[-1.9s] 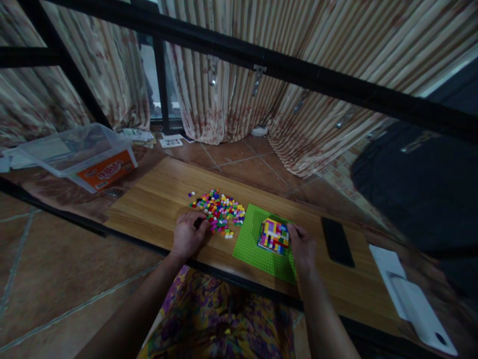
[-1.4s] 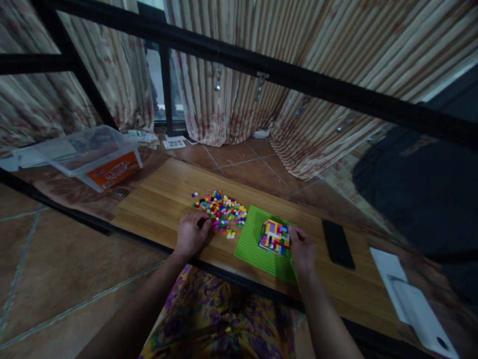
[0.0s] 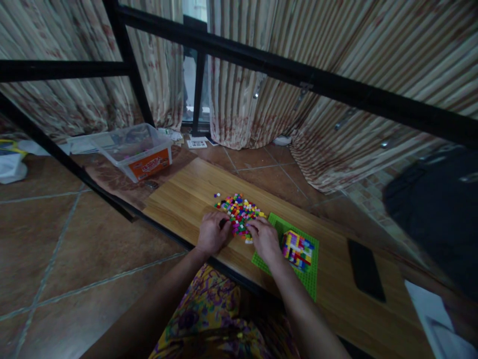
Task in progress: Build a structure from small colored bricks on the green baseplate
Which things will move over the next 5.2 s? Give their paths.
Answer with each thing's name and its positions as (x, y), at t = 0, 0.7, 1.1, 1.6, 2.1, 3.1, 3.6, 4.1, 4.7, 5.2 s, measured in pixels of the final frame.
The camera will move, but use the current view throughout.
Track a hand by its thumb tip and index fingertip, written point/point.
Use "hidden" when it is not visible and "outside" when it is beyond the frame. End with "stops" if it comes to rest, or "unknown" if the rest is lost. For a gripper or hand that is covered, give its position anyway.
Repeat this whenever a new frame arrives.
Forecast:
right hand: (250, 226)/(244, 226) (313, 251)/(309, 249) (309, 246)/(305, 245) (312, 245)/(311, 246) (310, 242)/(311, 240) (328, 247)/(318, 244) (250, 231)/(244, 224) (239, 226)/(234, 225) (236, 213)/(236, 210) (255, 223)/(252, 218)

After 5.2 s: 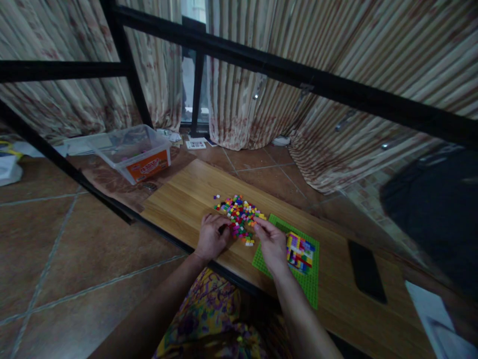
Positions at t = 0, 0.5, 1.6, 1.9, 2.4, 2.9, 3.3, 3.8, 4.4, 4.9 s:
small orange brick: (252, 222) (319, 256) (311, 249) (310, 249) (309, 247) hidden hidden hidden hidden hidden
right hand: (255, 225)/(252, 220) (322, 259)/(320, 256) (313, 254)/(317, 248) (310, 252)/(316, 247) (310, 250)/(313, 244) (310, 251)/(312, 245) (293, 232)/(291, 228) (263, 217)/(259, 215) (254, 222)/(248, 220) (256, 219)/(248, 218)

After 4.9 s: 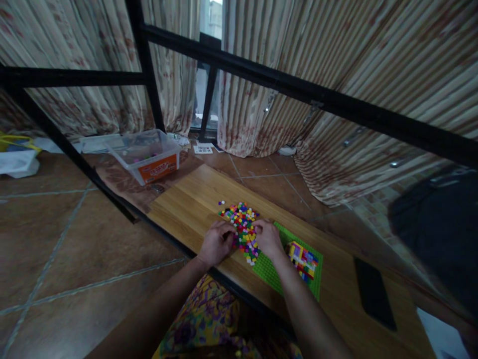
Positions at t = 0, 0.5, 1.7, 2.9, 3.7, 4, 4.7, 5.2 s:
small dark brick: hidden hidden hidden (306, 270) (308, 259) (307, 259) (316, 260) (325, 271)
left hand: (232, 235)/(239, 235) (230, 237)/(238, 236) (226, 240)/(239, 235) (228, 204)/(229, 196) (241, 217)/(243, 213) (241, 217)/(242, 212) stops
right hand: (260, 228)/(251, 226) (259, 228)/(249, 220) (245, 217)/(239, 216) (312, 280)/(308, 273) (314, 260)/(307, 257) (310, 259)/(308, 258) (321, 259)/(312, 260) (336, 273)/(332, 273)

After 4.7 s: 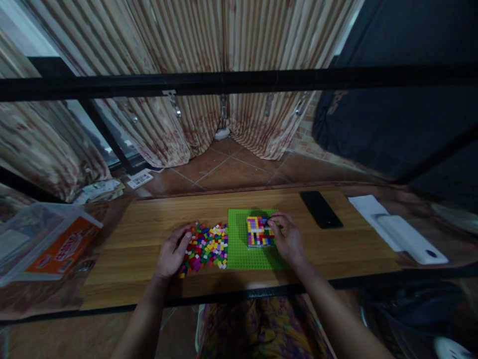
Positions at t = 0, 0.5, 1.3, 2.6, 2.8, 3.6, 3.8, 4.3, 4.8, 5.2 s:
small dark brick: (270, 223) (279, 228) (265, 225) hidden hidden hidden hidden hidden hidden hidden
small blue brick: hidden hidden hidden hidden hidden hidden hidden hidden (214, 241) (210, 258)
right hand: (271, 221)/(268, 224) (284, 225)/(285, 225) (268, 225)/(265, 226) (266, 220)/(267, 216) (266, 220)/(268, 217) (212, 230)/(208, 230) (209, 230)/(206, 231) (208, 229)/(206, 232) (215, 244)/(212, 240) (215, 261)/(206, 258)

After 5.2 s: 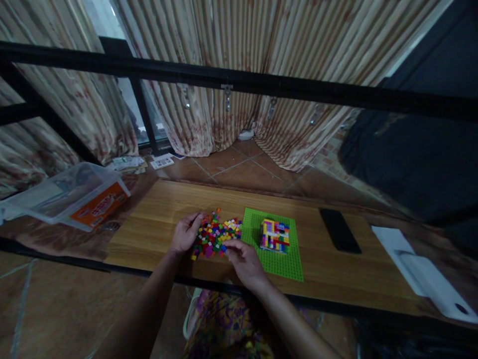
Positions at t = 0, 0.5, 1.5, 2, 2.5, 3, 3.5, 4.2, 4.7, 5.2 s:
small blue brick: (223, 247) (246, 248) (287, 236) (284, 236) hidden hidden hidden hidden hidden hidden
right hand: (227, 250)/(219, 246) (250, 252)/(244, 244) (290, 236)/(284, 234) (288, 237)/(282, 235) (292, 245)/(282, 233) (297, 251)/(283, 234) (299, 247)/(289, 235) (235, 260)/(234, 256) (236, 254)/(233, 253) (238, 255)/(234, 252)

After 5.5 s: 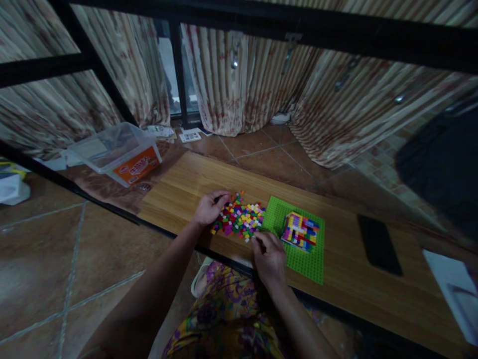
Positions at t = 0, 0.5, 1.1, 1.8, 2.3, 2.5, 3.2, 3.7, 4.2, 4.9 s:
small light purple brick: hidden hidden hidden hidden hidden hidden (255, 224) (257, 223) (252, 215) (260, 227)
right hand: (256, 239)/(252, 237) (256, 240)/(252, 237) (256, 240)/(252, 237) (260, 229)/(254, 225) (254, 224)/(252, 219) (251, 220)/(249, 220) (254, 225)/(251, 224) (255, 225)/(252, 223) (254, 219)/(252, 217) (260, 230)/(261, 232)

